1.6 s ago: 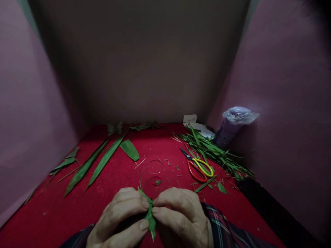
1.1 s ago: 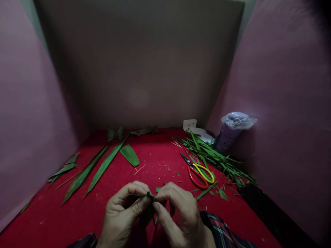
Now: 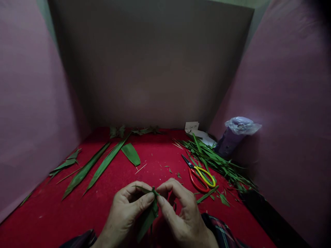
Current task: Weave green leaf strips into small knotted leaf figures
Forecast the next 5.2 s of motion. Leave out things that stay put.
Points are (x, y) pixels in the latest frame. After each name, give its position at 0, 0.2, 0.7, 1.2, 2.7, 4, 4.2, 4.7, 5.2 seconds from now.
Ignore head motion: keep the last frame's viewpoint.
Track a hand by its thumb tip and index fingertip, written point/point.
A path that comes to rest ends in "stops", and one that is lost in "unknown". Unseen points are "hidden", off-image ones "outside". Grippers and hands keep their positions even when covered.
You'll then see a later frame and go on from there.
green woven leaf figure: (152, 210) (152, 212) (152, 196) (153, 194) (165, 222) (166, 209) (167, 214) (166, 209) (167, 220)
left hand: (155, 194)/(151, 194) (157, 196)/(152, 197) (158, 199)/(154, 199) (157, 196)/(157, 198) (151, 245)/(165, 219) (156, 213)/(168, 208) (156, 215)/(169, 211) (155, 221)/(168, 218) (157, 235)/(170, 228)
right hand: (161, 199)/(158, 199) (160, 198)/(159, 203) (161, 198)/(160, 205) (162, 195)/(159, 200) (164, 227)/(179, 242) (169, 215)/(168, 214) (164, 230)/(165, 214) (179, 210)/(171, 217) (178, 223)/(171, 230)

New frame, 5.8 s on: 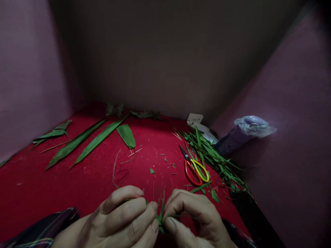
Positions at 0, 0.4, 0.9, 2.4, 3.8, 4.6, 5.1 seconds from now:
green woven leaf figure: (160, 221) (160, 222) (160, 222) (158, 213) outside outside outside
left hand: (149, 230)/(159, 230) (146, 232)/(158, 231) (138, 236)/(159, 226) (137, 236)/(157, 219) outside/(159, 245) outside/(157, 243) outside
right hand: (167, 226)/(169, 238) (166, 217)/(168, 227) (161, 230)/(163, 235) (169, 215)/(162, 222) unknown

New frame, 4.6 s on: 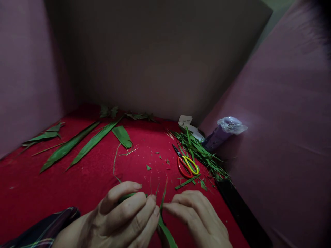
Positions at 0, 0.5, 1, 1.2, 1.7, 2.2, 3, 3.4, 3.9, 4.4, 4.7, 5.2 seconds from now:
green woven leaf figure: (161, 220) (160, 223) (160, 213) (160, 217) (160, 212) (159, 222) (140, 208) (139, 204) (150, 199) (147, 192) (149, 191) (150, 188)
left hand: (143, 233)/(159, 215) (142, 236)/(157, 222) (145, 230)/(160, 217) (148, 231)/(161, 218) (148, 228)/(159, 226) (137, 230)/(155, 221) (129, 230)/(141, 236) (136, 245)/(146, 232) (133, 200)/(144, 200) (127, 196)/(142, 193) (128, 190)/(141, 189) (143, 182)/(150, 188)

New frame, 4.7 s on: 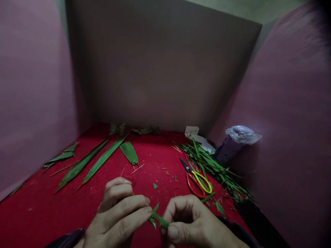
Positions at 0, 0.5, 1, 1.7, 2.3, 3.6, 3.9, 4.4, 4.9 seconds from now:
green woven leaf figure: (154, 216) (155, 212) (157, 214) (157, 212) (153, 208) (157, 214) (157, 214) (157, 211) (157, 208)
left hand: (133, 214)/(146, 214) (148, 205)/(154, 214) (149, 208)/(155, 214) (152, 207)/(157, 214) (148, 203)/(154, 209) (150, 213)/(156, 215) (150, 215)/(157, 216) (152, 214)/(159, 216) (151, 211)/(158, 211)
right hand: (169, 232)/(166, 233) (168, 215)/(168, 224) (170, 210)/(165, 236) (167, 226)/(165, 222) (181, 206)/(178, 195) (163, 220)/(163, 223) (163, 216)/(163, 201) (165, 211)/(162, 209) (167, 210)/(161, 204)

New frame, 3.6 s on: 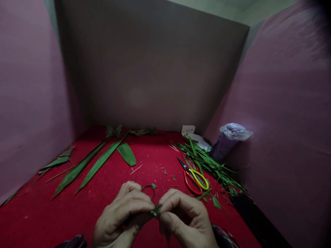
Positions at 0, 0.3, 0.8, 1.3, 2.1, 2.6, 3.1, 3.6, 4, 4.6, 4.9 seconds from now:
left hand: (149, 212)/(154, 213) (149, 214)/(155, 214) (150, 213)/(157, 214) (149, 210)/(156, 209) (151, 210)/(158, 208) (151, 209)/(158, 211) (151, 210)/(158, 210) (153, 211)/(160, 212) (154, 211)/(161, 212) (153, 209)/(158, 211) (154, 208)/(158, 210)
right hand: (161, 218)/(161, 221) (161, 214)/(161, 199) (163, 209)/(160, 208) (165, 208)/(159, 202) (167, 207)/(157, 202) (167, 210)/(159, 216) (169, 212)/(163, 219) (165, 210)/(166, 215) (165, 206)/(166, 210) (168, 216)/(161, 212) (168, 210)/(159, 211)

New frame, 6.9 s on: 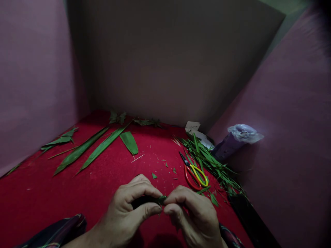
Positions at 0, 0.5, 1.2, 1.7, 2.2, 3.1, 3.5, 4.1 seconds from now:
green woven leaf figure: (161, 200) (162, 196) (161, 197) (162, 193) (163, 196) (161, 192) (162, 196) (161, 196)
left hand: (160, 204)/(165, 206) (161, 198)/(161, 202) (159, 199)/(162, 204) (160, 194)/(161, 200) (158, 198)/(163, 201) (156, 196)/(161, 199) (158, 201)/(167, 201) (154, 200)/(164, 201)
right hand: (166, 205)/(165, 213) (165, 210)/(168, 202) (169, 200)/(164, 200) (171, 198)/(167, 196) (171, 195)/(167, 196) (170, 199)/(166, 194) (171, 198)/(167, 201) (171, 199)/(165, 195)

